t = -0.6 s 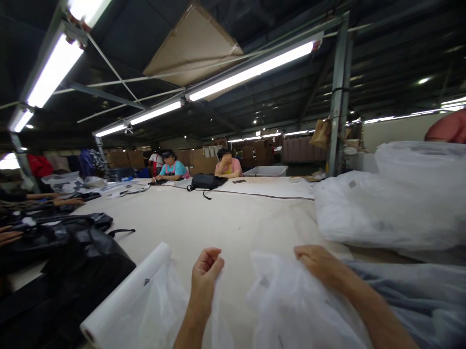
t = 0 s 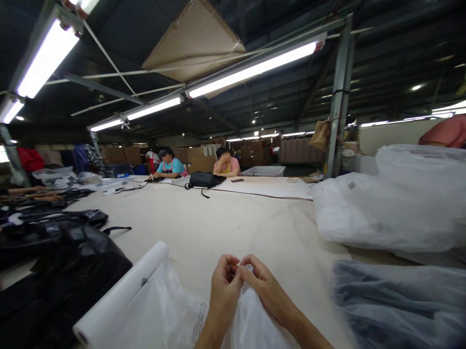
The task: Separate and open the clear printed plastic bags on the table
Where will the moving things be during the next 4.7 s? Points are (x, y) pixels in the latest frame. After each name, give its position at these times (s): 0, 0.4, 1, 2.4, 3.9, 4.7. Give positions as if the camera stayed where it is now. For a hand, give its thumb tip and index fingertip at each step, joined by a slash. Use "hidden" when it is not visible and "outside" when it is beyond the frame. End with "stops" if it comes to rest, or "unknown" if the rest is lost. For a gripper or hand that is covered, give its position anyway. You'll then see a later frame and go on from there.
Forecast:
roll of clear printed plastic bags: (122, 291) (122, 291) (123, 291) (127, 297) (130, 288) (142, 279)
bunch of clear printed plastic bags: (251, 320) (256, 330) (265, 318) (296, 308) (235, 294) (269, 316)
left hand: (246, 270)/(238, 267) (245, 284)/(242, 266) (207, 273)/(199, 291) (206, 254)/(210, 259) (219, 283)/(223, 291) (213, 291)/(210, 297)
right hand: (241, 268)/(243, 271) (244, 268)/(245, 277) (267, 249)/(269, 262) (290, 255)/(293, 257) (245, 268)/(251, 283) (271, 251)/(276, 267)

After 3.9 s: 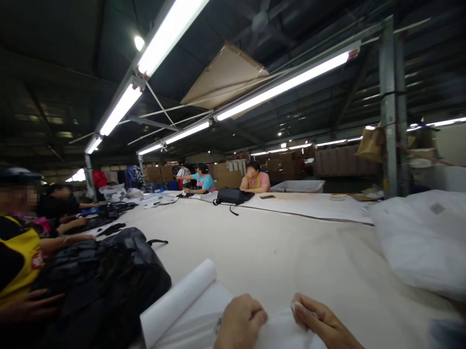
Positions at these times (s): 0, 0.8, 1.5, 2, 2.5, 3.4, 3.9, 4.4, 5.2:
roll of clear printed plastic bags: (178, 301) (187, 293) (191, 294) (189, 291) stops
bunch of clear printed plastic bags: (284, 333) outside outside outside outside outside outside outside outside
left hand: (263, 315)/(268, 326) (256, 323)/(253, 330) (258, 315)/(253, 318) (244, 305)/(248, 308) (245, 303)/(246, 303) (250, 297)/(253, 302) (223, 282)/(224, 288) (229, 277)/(231, 293) outside
right hand: (295, 302)/(303, 324) (329, 286)/(338, 308) (341, 282)/(348, 304) (362, 281)/(370, 305) (374, 287)/(388, 317) (369, 279)/(386, 307) unknown

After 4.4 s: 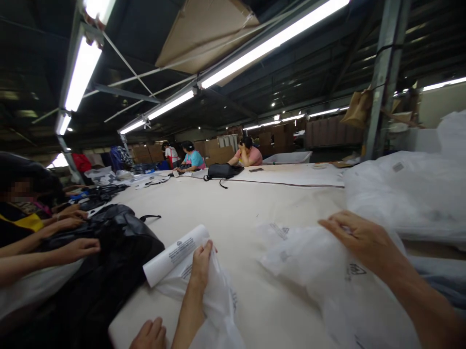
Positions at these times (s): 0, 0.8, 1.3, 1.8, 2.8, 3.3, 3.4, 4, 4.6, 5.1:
bunch of clear printed plastic bags: (342, 286) (330, 294) (321, 301) (341, 305) (260, 327) (241, 325) (245, 326) (277, 306) (293, 296) (290, 299)
left hand: (212, 239)/(214, 251) (182, 319)/(193, 316) (192, 238)/(199, 260) (226, 268)/(227, 272) unknown

